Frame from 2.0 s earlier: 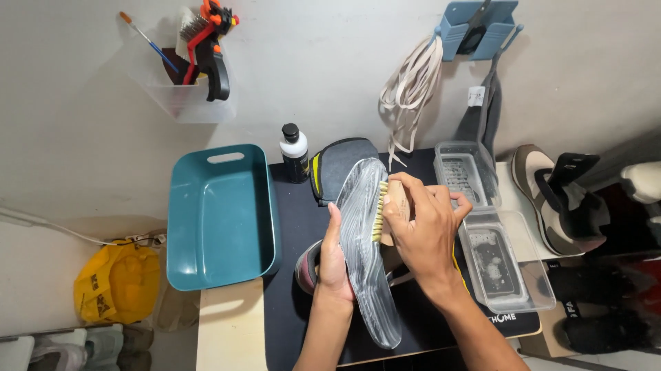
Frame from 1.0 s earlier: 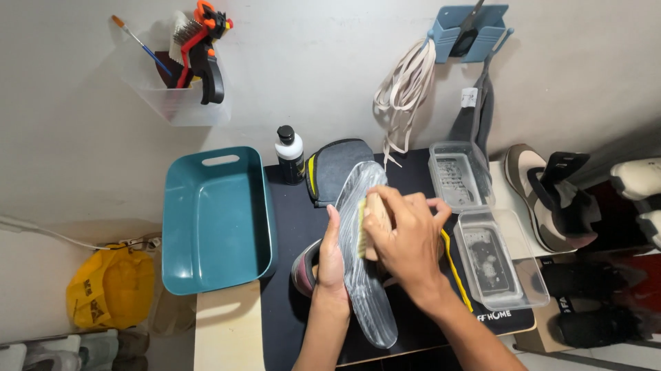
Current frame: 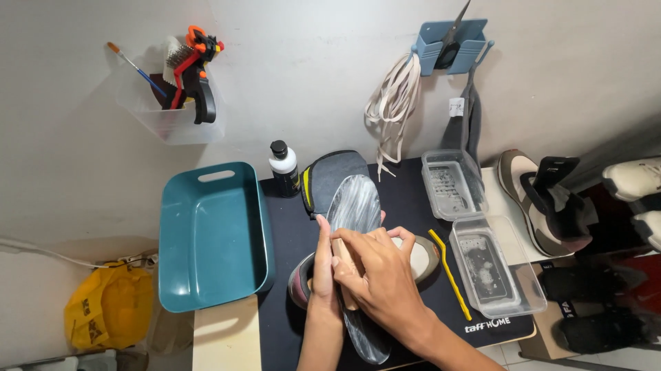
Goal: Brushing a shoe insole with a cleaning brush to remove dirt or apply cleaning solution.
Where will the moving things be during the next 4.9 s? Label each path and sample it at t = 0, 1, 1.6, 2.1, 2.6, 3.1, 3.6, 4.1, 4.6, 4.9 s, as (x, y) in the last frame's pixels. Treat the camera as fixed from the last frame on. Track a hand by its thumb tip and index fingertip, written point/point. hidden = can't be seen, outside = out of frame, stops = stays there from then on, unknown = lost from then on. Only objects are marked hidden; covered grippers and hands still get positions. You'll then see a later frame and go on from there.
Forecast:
wooden cleaning brush: (344, 272) (342, 250) (343, 241) (355, 223) (374, 186) (377, 188) (380, 217) (372, 251) (363, 198) (358, 258)
left hand: (332, 205)/(380, 220) (319, 216)/(374, 204) (321, 216)/(369, 210) (320, 218)/(365, 201) (321, 216)/(360, 204) (328, 219)/(384, 217) (327, 208)/(371, 202) (319, 211)/(369, 210) (328, 214)/(374, 208) (327, 217)/(379, 224)
right hand: (328, 262)/(332, 239) (335, 242)/(332, 223) (338, 231)/(335, 213) (354, 214)/(350, 195) (378, 173)/(377, 159) (374, 175)/(370, 161) (373, 205)/(378, 183) (359, 245)/(364, 219) (359, 205)/(362, 174) (350, 261)/(353, 226)

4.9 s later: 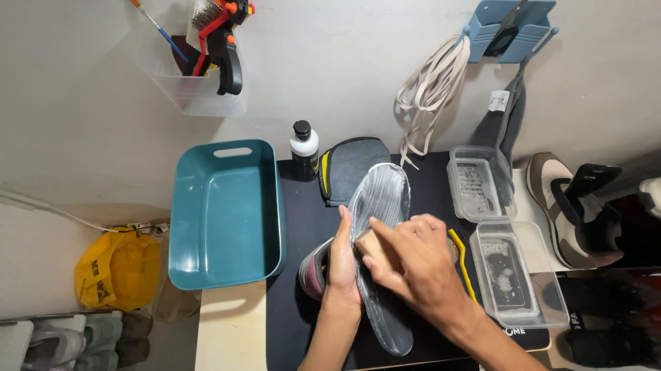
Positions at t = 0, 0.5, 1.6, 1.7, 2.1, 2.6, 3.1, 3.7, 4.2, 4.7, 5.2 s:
soapy gray shoe insole: (375, 256) (379, 261) (375, 212) (364, 211) (375, 207) (373, 217) (368, 217) (376, 218) (374, 214) (365, 215) (365, 219)
wooden cleaning brush: (376, 253) (406, 181) (398, 212) (386, 220) (379, 244) (371, 283) (364, 295) (376, 293) (375, 284) (379, 249) (369, 214)
left hand: (345, 205)/(400, 218) (347, 206)/(392, 197) (345, 208)/(394, 191) (346, 206)/(393, 195) (355, 208)/(401, 217) (332, 204)/(400, 204) (329, 203)/(390, 196) (343, 205)/(403, 217) (340, 201)/(403, 218) (343, 203)/(393, 206) (339, 204)/(390, 191)
right hand: (367, 254)/(374, 219) (402, 173)/(418, 145) (403, 199)/(418, 178) (384, 212)/(400, 185) (371, 234)/(388, 209) (360, 273)/(378, 245) (353, 282)/(361, 263) (369, 281)/(372, 259) (366, 270)/(366, 251) (373, 236)/(378, 219) (371, 206)/(373, 188)

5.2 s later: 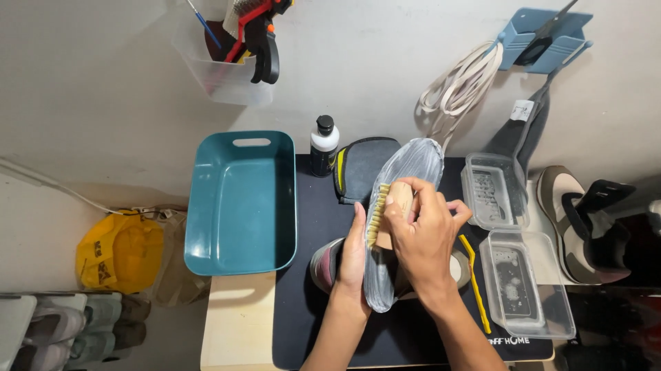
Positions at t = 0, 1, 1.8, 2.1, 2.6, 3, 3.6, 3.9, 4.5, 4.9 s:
wooden cleaning brush: (390, 214) (381, 264) (409, 223) (387, 277) (380, 255) (378, 257) (381, 250) (380, 245) (390, 237) (402, 229)
left hand: (361, 202)/(413, 193) (363, 202)/(426, 218) (369, 205)/(411, 205) (355, 203)/(418, 217) (365, 208)/(414, 210) (358, 206)/(418, 211) (344, 206)/(412, 206) (345, 200)/(400, 199) (372, 203)/(409, 203) (367, 204)/(410, 204)
right hand: (394, 206)/(397, 188) (373, 251)/(376, 236) (407, 212)/(410, 199) (381, 261)/(382, 248) (380, 241)/(378, 227) (381, 235)/(377, 227) (383, 234)/(381, 219) (377, 225)/(388, 209) (382, 218)/(394, 200) (389, 217)/(407, 195)

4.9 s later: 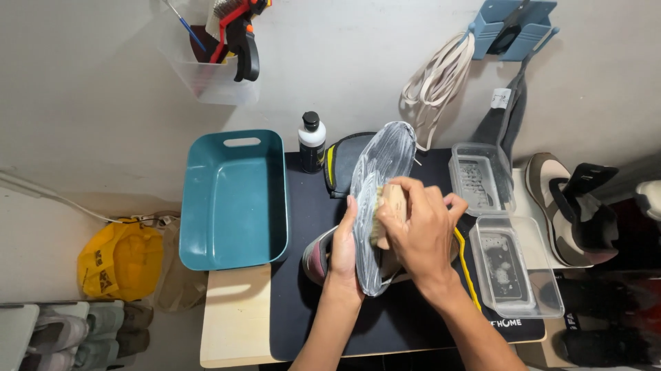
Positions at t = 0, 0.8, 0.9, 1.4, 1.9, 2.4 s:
wooden cleaning brush: (387, 215) (481, 173) (478, 177) (447, 179) (427, 169) hidden
left hand: (353, 193)/(395, 192) (351, 197)/(393, 185) (351, 202)/(395, 189) (339, 209)/(392, 188) (336, 212)/(375, 180) (334, 212)/(371, 180)
right hand: (374, 205)/(391, 183) (500, 165)/(480, 144) (498, 171)/(475, 152) (445, 199)/(454, 168) (425, 187)/(439, 162) (397, 173)/(401, 158)

